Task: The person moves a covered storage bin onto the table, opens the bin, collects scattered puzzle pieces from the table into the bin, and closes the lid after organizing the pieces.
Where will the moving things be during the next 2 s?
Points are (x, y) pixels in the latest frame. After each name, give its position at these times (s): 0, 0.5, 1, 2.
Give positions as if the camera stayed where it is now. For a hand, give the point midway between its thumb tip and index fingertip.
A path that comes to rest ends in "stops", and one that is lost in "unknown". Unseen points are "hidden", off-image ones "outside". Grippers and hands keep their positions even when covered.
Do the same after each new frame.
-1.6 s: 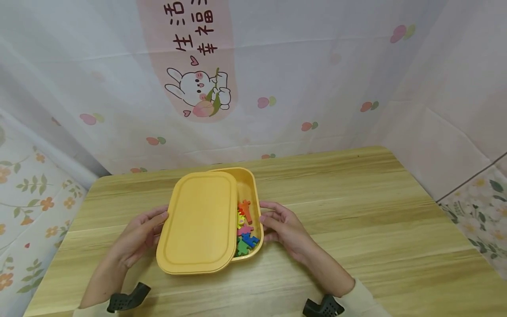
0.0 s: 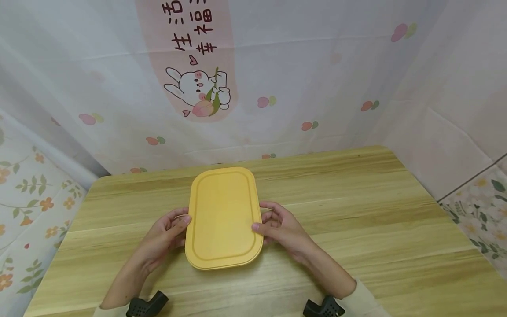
left hand: (194, 216) (194, 215) (196, 214) (197, 205)
right hand: (258, 217) (257, 215) (258, 212) (263, 195)

